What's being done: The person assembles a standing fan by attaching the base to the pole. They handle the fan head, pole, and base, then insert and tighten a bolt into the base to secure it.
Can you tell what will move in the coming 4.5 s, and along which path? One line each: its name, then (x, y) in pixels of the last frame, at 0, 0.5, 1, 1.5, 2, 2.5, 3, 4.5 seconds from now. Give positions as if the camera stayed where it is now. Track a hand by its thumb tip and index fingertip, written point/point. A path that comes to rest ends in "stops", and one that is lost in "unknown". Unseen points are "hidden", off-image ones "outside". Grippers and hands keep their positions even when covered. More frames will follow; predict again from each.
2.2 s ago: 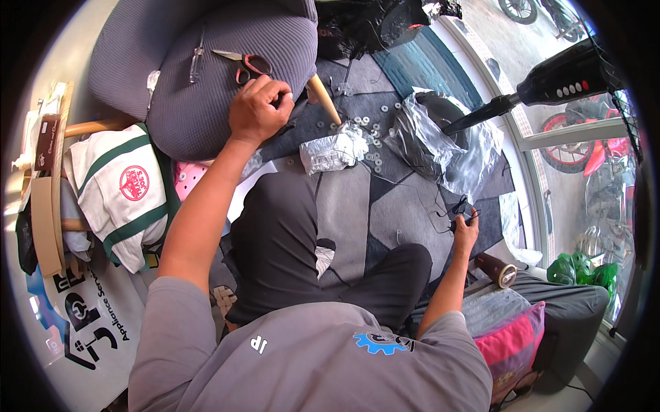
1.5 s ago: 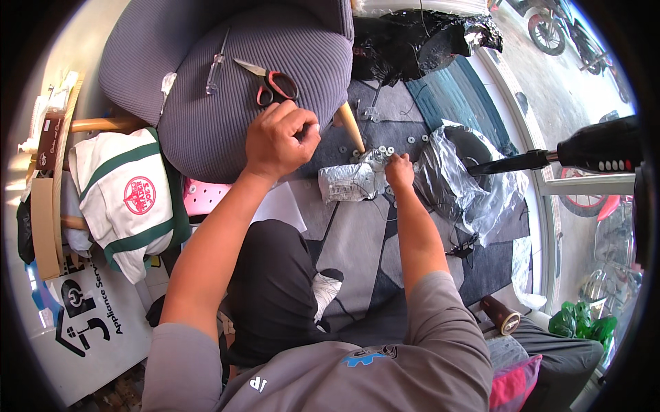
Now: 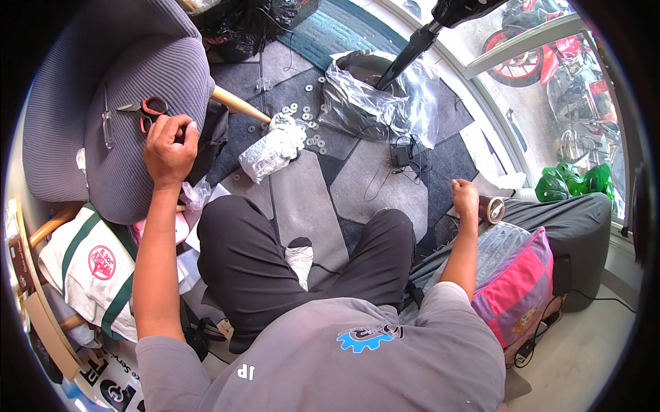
right hand: (454, 177)/(454, 177) (444, 192)/(450, 190) (287, 88)/(287, 86) (272, 84)/(275, 81) (272, 86)/(271, 83) (275, 80)/(274, 83) (256, 92)/(258, 89) (435, 197)/(433, 202)

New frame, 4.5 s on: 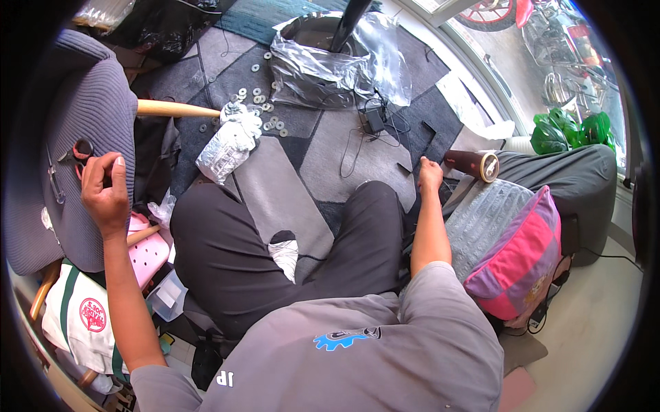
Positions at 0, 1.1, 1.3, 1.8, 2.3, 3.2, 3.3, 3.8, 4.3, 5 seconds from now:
black U-shaped metal bracket: (422, 152) (370, 166) (363, 169) (368, 198) (269, 207) (342, 192) (335, 194) (296, 146) (252, 175) (261, 185)
small silver bolt: hidden hidden (407, 198) (390, 190) (365, 179) (316, 164) (321, 166) hidden hidden (332, 175)
left hand: (118, 157)/(117, 156) (389, 127)/(391, 119) (389, 116)/(391, 114) (391, 143)/(402, 134) (323, 186)/(331, 178) (305, 189)/(315, 160) (305, 186)/(316, 159) (295, 177)/(310, 168) (302, 180)/(313, 174) (313, 192)/(324, 184)
right hand: (419, 158)/(418, 164) (392, 210)/(398, 216) (410, 187)/(407, 183) (437, 176)/(422, 167) (377, 182)/(352, 169) (314, 172)/(323, 162) (313, 173)/(324, 160) (344, 156)/(348, 141) (348, 160)/(336, 157) (354, 187)/(340, 179)

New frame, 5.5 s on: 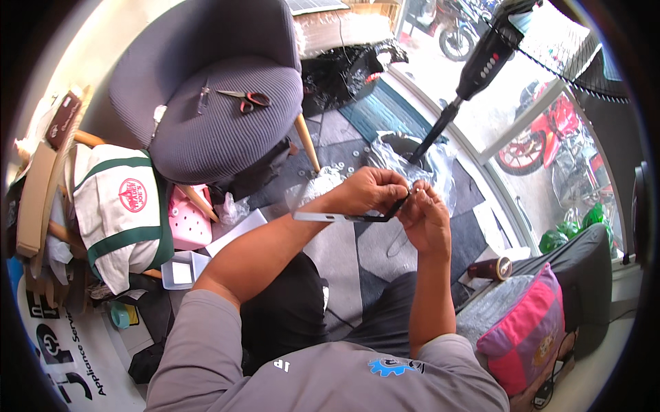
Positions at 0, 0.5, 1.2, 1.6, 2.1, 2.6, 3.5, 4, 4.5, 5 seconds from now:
black U-shaped metal bracket: (340, 217) (347, 248) (329, 221) (330, 205) (332, 197) (353, 210) (436, 195) (428, 222) (374, 268) (366, 268)
small silver bolt: hidden hidden (420, 186) (424, 173) (425, 177) (434, 183) (444, 226) (450, 236) stops
left hand: (402, 189)/(406, 192) (407, 195)/(409, 191) (410, 181)/(416, 182) (408, 163)/(420, 165) (411, 165)/(423, 172) (423, 174)/(429, 182) (440, 225)/(440, 226) (443, 243)/(448, 228) (442, 233)/(446, 225) (443, 229)/(449, 228)
right hand: (423, 192)/(418, 187) (415, 193)/(408, 188) (428, 194)/(417, 187) (432, 181)/(429, 167) (425, 181)/(433, 174) (436, 186)/(439, 181) (446, 227)/(449, 221) (459, 240)/(450, 229) (459, 241)/(449, 231) (457, 239)/(456, 228)

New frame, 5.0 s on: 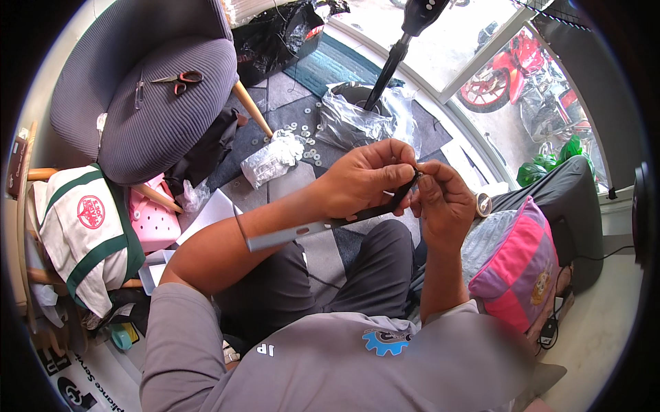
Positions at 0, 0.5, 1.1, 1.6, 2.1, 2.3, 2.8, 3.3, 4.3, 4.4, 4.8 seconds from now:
black U-shaped metal bracket: (325, 226) (328, 223) (319, 225) (313, 218) (309, 215) (311, 218) (313, 216) (311, 218) (279, 187) stops
small silver bolt: (420, 173) (418, 174) (416, 166) (413, 169) (407, 170) (411, 171) (410, 167) (408, 173) (405, 155) stops
left hand: (404, 167)/(411, 166) (407, 169)/(414, 193) (401, 162)/(404, 189) (398, 161)/(401, 189) (393, 157)/(403, 185) (394, 163)/(402, 188) (393, 158)/(397, 183) (397, 167)/(394, 191) (389, 147)/(389, 170) (389, 149)/(390, 172) (386, 144)/(387, 169)
right hand: (424, 177)/(420, 165) (423, 176)/(418, 168) (419, 171)/(420, 161) (413, 174)/(419, 164) (406, 176)/(413, 161) (407, 177)/(410, 164) (407, 172)/(411, 159) (408, 174)/(411, 172) (468, 196)/(433, 135) (443, 191)/(412, 138) (449, 207)/(421, 139)

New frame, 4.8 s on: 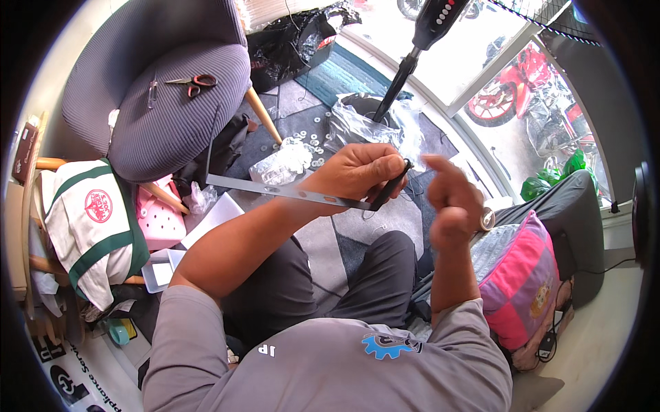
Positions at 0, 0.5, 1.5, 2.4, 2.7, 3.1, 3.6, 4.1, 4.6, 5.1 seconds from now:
black U-shaped metal bracket: (289, 193) (287, 190) (289, 187) (309, 170) (305, 167) hidden hidden hidden (366, 163) (372, 174)
small silver bolt: hidden hidden hidden hidden hidden (364, 178) (360, 189) (354, 194) (342, 121) (344, 132)
left hand: (394, 156)/(394, 181) (390, 153)/(394, 178) (390, 149)/(391, 171) (306, 84)/(362, 121) (333, 140)/(339, 143) (360, 184)/(362, 174) (362, 182)/(358, 179) (351, 190)/(360, 184) (338, 118)/(342, 126) (341, 128)/(342, 134)
right hand: (452, 219)/(428, 153) (416, 205)/(407, 157) (395, 201)/(398, 152) (412, 168)/(405, 169) (405, 165)/(386, 161) (407, 163)/(365, 150) (410, 164)/(371, 147) (408, 167)/(363, 151) (428, 176)/(405, 160) (426, 182)/(422, 170)

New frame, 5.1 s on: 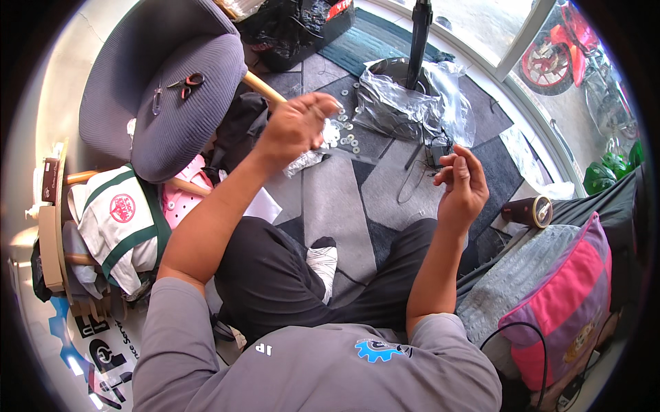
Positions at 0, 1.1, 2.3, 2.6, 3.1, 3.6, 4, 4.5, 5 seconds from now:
black U-shaped metal bracket: (382, 157) hidden (363, 157) (370, 162) (378, 183) (385, 204) (383, 200) (393, 197) (389, 195)
small silver bolt: (339, 107) (384, 146) (389, 143) (387, 149) (358, 150) (370, 143) (369, 154) (383, 155) (369, 156)
left hand: (333, 103)/(339, 110) (367, 160)/(382, 144) (359, 131)/(347, 150) (367, 139)/(354, 158) (349, 151)/(340, 147) (356, 158)/(351, 154) (360, 164)/(352, 162) (354, 151)/(357, 152) (363, 150)/(366, 146)
right hand: (457, 164)/(453, 149) (384, 155)/(386, 146) (390, 149)/(394, 145) (387, 151)/(391, 150) (366, 148)/(369, 144) (370, 150)/(375, 143) (378, 156)/(372, 147) (387, 156)/(382, 154) (371, 161)/(372, 158)

